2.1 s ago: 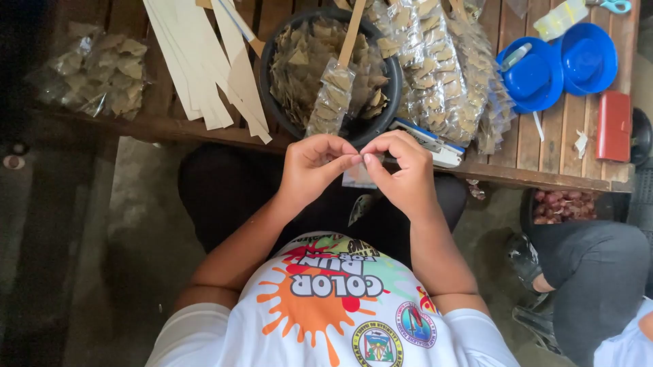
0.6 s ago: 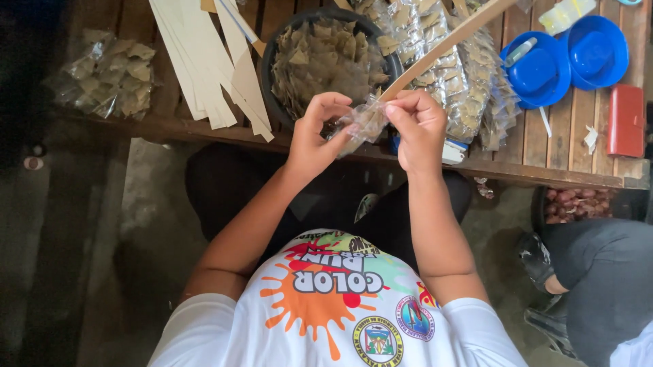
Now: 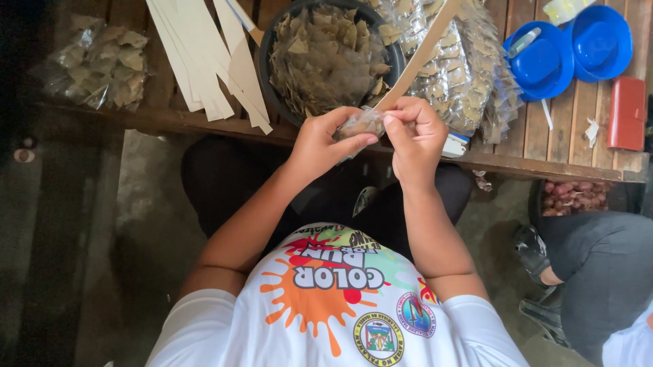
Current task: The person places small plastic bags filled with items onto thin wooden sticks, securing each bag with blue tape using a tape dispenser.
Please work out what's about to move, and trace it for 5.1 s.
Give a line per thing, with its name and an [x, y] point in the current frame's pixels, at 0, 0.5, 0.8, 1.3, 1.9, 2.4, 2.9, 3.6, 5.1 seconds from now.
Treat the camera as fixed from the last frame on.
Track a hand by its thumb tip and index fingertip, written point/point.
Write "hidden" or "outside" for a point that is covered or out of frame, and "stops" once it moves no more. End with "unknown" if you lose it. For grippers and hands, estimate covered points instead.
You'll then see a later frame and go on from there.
cardboard strip with bay leaf packets: [390, 100] [392, 102] [392, 103] [392, 111] [384, 111] [376, 110] [393, 127] [418, 140] [332, 66]
blue and white stapler: [454, 144] [454, 144] [454, 144] [454, 144] [454, 144] [408, 124] [423, 142] [388, 153] [420, 136]
small clear bay leaf packet: [364, 124] [368, 129] [373, 132] [372, 136] [368, 138] [369, 133] [383, 148] [385, 160] hidden
left hand: [371, 138]/[367, 113] [369, 136]/[368, 92] [369, 129]/[372, 126] [377, 141]/[368, 127] [366, 137]/[365, 139] [361, 136]/[360, 138] [375, 150]/[370, 152] [381, 161]/[378, 162] [349, 24]/[345, 2]
right hand: [386, 118]/[391, 120] [390, 117]/[395, 120] [393, 120]/[397, 124] [392, 122]/[400, 131] [390, 123]/[401, 124] [404, 133]/[421, 114] [480, 159]/[434, 122] [455, 144]/[409, 141] [402, 108]/[401, 108]

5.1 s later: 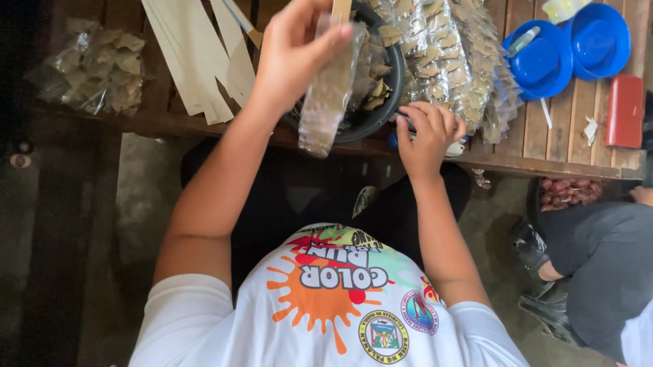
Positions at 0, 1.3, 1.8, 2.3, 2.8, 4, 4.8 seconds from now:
blue and white stapler: [420, 141] [442, 148] stops
small clear bay leaf packet: hidden [375, 117] [376, 134] [370, 137] [372, 140] [367, 152] [370, 145]
left hand: [349, 29]/[344, 7] [377, 129]/[378, 97] [371, 124]/[375, 117] [369, 127]/[371, 118] [372, 131]/[376, 120] [367, 129]/[370, 123] [368, 127]/[374, 128]
right hand: [402, 111]/[401, 110] [395, 125]/[397, 129] [379, 133]/[391, 128] [379, 135]/[386, 128] [377, 142]/[382, 140] [369, 136]/[375, 135] [362, 133]/[373, 134]

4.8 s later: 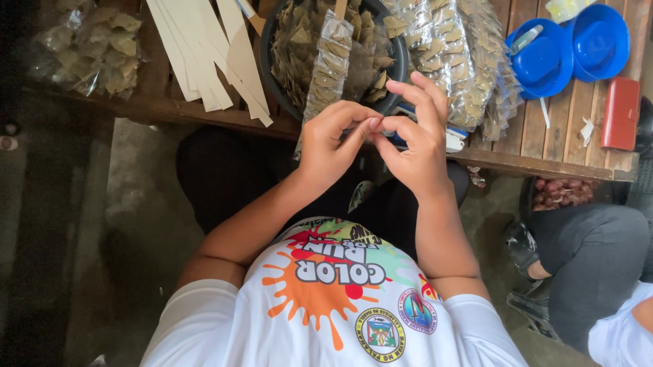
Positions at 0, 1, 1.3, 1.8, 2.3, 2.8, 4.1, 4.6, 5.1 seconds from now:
small clear bay leaf packet: [373, 135] [372, 139] [370, 140] [372, 139] [372, 134] [371, 137] [387, 114] [382, 85] [388, 73]
left hand: [372, 116]/[379, 117] [372, 133]/[374, 100] [370, 130]/[371, 100] [367, 129]/[368, 104] [368, 131]/[371, 104] [366, 128]/[367, 107] [380, 106]/[377, 104] [375, 86]/[373, 84] [381, 66]/[381, 64]
right hand: [366, 122]/[377, 124] [377, 134]/[374, 129] [374, 135]/[378, 129] [379, 128]/[391, 112] [378, 134]/[402, 116] [386, 126]/[387, 123] [406, 104]/[401, 105] [386, 72]/[384, 70] [397, 62]/[395, 59]

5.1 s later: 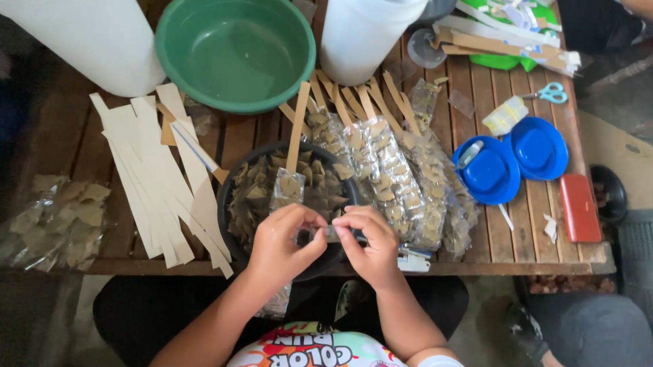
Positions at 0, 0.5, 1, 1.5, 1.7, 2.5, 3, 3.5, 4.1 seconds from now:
small clear bay leaf packet: [331, 234] [348, 245] [362, 261] [355, 288] [348, 289] [338, 309] [345, 305] [355, 308] [336, 312]
left hand: [323, 227]/[324, 226] [337, 230]/[343, 223] [351, 252]/[352, 243] [351, 279]/[350, 280] [338, 291]/[338, 292] [339, 312]/[340, 314] [346, 315]/[345, 299] [350, 305]/[345, 305] [334, 304]/[330, 303]
right hand: [337, 224]/[335, 223] [366, 228]/[366, 228] [382, 243]/[379, 239] [349, 276]/[359, 252] [327, 288]/[332, 278] [343, 290]/[338, 286] [343, 287]/[340, 289] [359, 302]/[367, 284] [354, 294]/[354, 295]

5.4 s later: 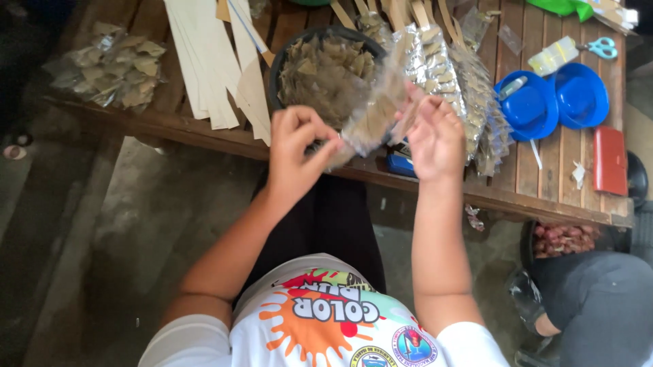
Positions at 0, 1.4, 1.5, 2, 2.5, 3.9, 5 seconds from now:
cardboard strip with bay leaf packets: [377, 107] [400, 136] [400, 136] [403, 144] [404, 153] [394, 140] [392, 133]
small clear bay leaf packet: [337, 153] [383, 159] [382, 158] [383, 168] [380, 176] [372, 164] [377, 155]
left hand: [343, 140]/[331, 142] [390, 170]/[380, 154] [389, 171]/[380, 154] [387, 178]/[381, 164] [383, 184]/[376, 174] [375, 158]/[376, 158] [379, 147]/[377, 149]
right hand: [423, 105]/[423, 109] [402, 154]/[406, 156] [404, 154]/[407, 154] [404, 158]/[402, 161] [399, 163]/[404, 169] [398, 147]/[399, 152] [410, 168]/[413, 150]

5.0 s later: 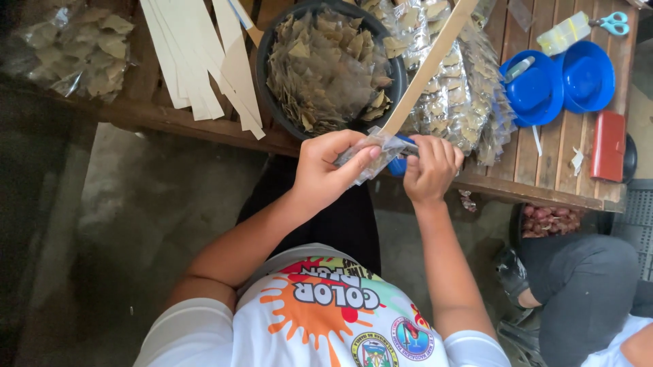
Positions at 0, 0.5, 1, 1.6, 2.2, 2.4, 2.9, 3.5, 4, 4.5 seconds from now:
cardboard strip with bay leaf packets: [391, 128] [413, 135] [429, 139] [425, 144] [401, 126] [359, 115] [350, 79] [299, 86] [326, 50] [312, 75]
blue and white stapler: [406, 153] [432, 155] [419, 156] [411, 159] [408, 137] [417, 141] [410, 149] [435, 156] stops
small clear bay leaf packet: [375, 155] [398, 160] [397, 161] hidden hidden hidden hidden hidden hidden hidden
left hand: [378, 147]/[376, 148] [392, 156]/[392, 153] [393, 161]/[393, 158] [407, 185]/[383, 149] [402, 165]/[386, 109] [374, 129]/[370, 114] [360, 40]/[372, 48] [309, 60]/[309, 41] outside [341, 23]/outside
right hand: [408, 161]/[411, 139] [476, 137]/[432, 130] [458, 136]/[421, 133] [441, 133]/[412, 143] [440, 123]/[420, 120] [442, 130]/[429, 130] [404, 134]/[406, 123] [368, 109]/[370, 107] [361, 101]/[364, 102] [375, 94]/[372, 97]

